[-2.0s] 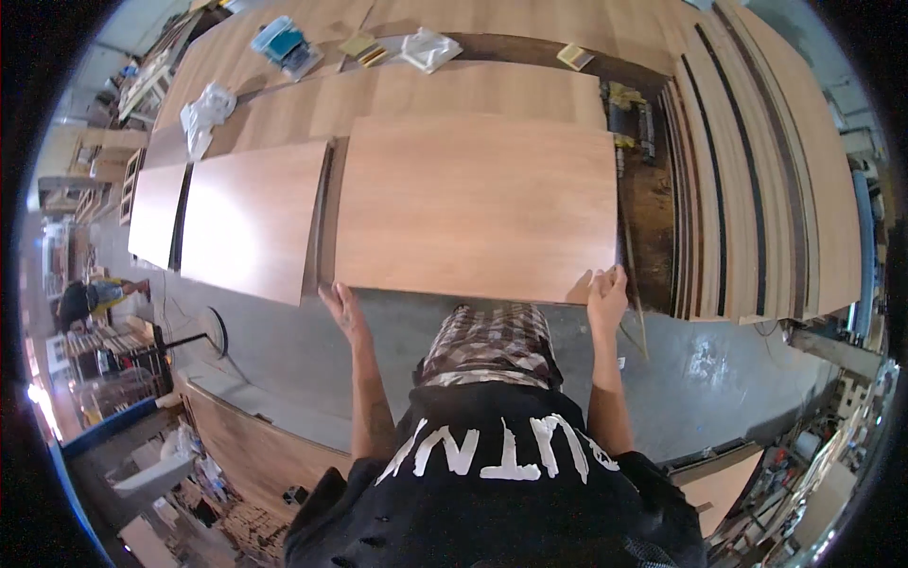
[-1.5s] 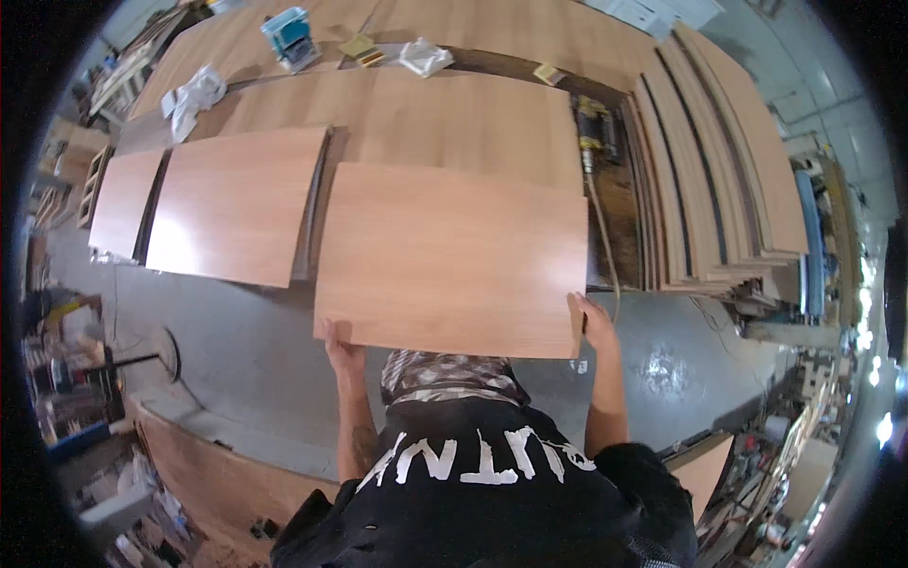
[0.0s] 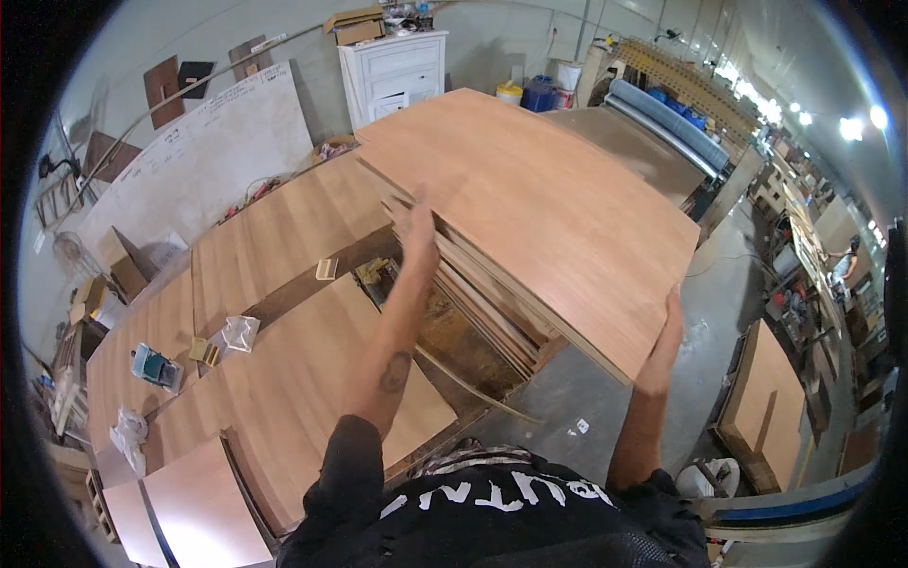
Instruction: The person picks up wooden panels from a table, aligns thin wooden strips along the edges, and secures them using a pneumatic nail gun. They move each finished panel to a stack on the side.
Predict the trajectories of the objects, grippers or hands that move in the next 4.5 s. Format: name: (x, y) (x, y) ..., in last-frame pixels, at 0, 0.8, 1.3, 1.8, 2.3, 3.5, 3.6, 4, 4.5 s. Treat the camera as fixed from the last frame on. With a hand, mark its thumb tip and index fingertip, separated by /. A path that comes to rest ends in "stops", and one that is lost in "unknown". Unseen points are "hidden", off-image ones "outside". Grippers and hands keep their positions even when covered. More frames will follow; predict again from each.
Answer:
framed wooden panel: (542, 220) (533, 187) (478, 181) (421, 198) (446, 175) (405, 163) stops
yellow pneumatic nail gun: (377, 277) (377, 277) (377, 277) (371, 291) (383, 312) (379, 162) (373, 164) (385, 173) (378, 174)
left hand: (421, 185)/(409, 186) (468, 200)/(476, 207) (393, 203)/(422, 207) (402, 219)/(425, 242) (403, 194)/(428, 217) (402, 205)/(419, 220) (402, 204)/(417, 218) (408, 208)/(418, 215) (410, 209)/(421, 218)
right hand: (678, 292)/(660, 280) (681, 225)/(676, 221) (585, 365)/(579, 364) (396, 315)/(406, 291) (411, 330)/(418, 299) (379, 177)/(411, 158) (376, 182)/(408, 162) (389, 192)/(420, 169) (387, 191)/(409, 169)

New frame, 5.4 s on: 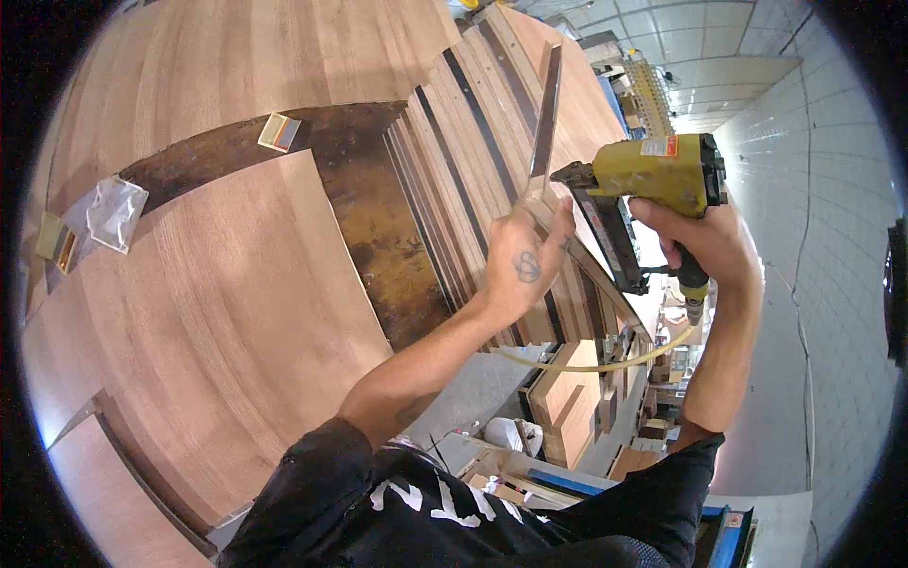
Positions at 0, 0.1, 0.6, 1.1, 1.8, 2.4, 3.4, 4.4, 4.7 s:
framed wooden panel: (585, 135) (581, 136) (584, 133) (618, 246) (629, 266) (774, 369) (650, 255) (673, 265) (759, 368)
yellow pneumatic nail gun: (645, 192) (642, 188) (642, 180) (644, 172) (639, 171) (683, 288) (423, 388) stops
left hand: (568, 203)/(555, 219) (566, 203)/(552, 219) (565, 202)/(549, 225) (559, 202)/(543, 222) (557, 200)/(547, 224) (522, 196)/(506, 204) (489, 174)/(466, 184) (536, 111)/(513, 111) (562, 102)/(520, 98)
right hand: (634, 208)/(647, 210) (633, 206)/(648, 212) (634, 199)/(648, 195) (629, 198)/(647, 191) (624, 197)/(640, 189) (648, 310)/(652, 260) (618, 358)/(628, 359) (605, 333)/(639, 326) (603, 319)/(640, 315)

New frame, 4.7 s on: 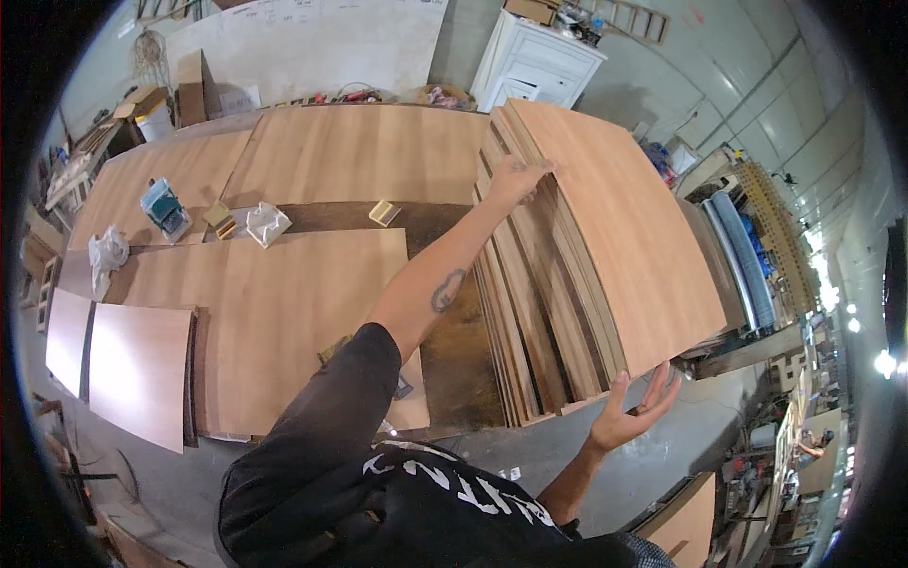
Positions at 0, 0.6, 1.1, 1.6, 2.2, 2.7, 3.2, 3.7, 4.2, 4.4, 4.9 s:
framed wooden panel: (631, 227) (634, 204) (637, 214) (313, 297) stops
yellow pneumatic nail gun: (400, 383) (400, 383) (400, 383) (400, 383) (359, 363) (319, 357) (279, 363) stops
left hand: (552, 164)/(525, 172) (493, 106)/(493, 98) (483, 103)/(492, 100) (413, 175)/(424, 174) (221, 509)/(231, 515) (132, 456)/(136, 455) (114, 428)/(102, 415) (109, 419)/(105, 407) (112, 420)/(108, 410) stops
right hand: (623, 376)/(678, 376) (617, 390)/(641, 382) (615, 400)/(635, 392) (560, 403)/(567, 394) (354, 373)/(373, 350) (312, 362)/(328, 344) (227, 444)/(236, 430) (218, 449)/(221, 442) (224, 443)/(230, 436) (226, 442)/(232, 435) (229, 443)/(235, 441)

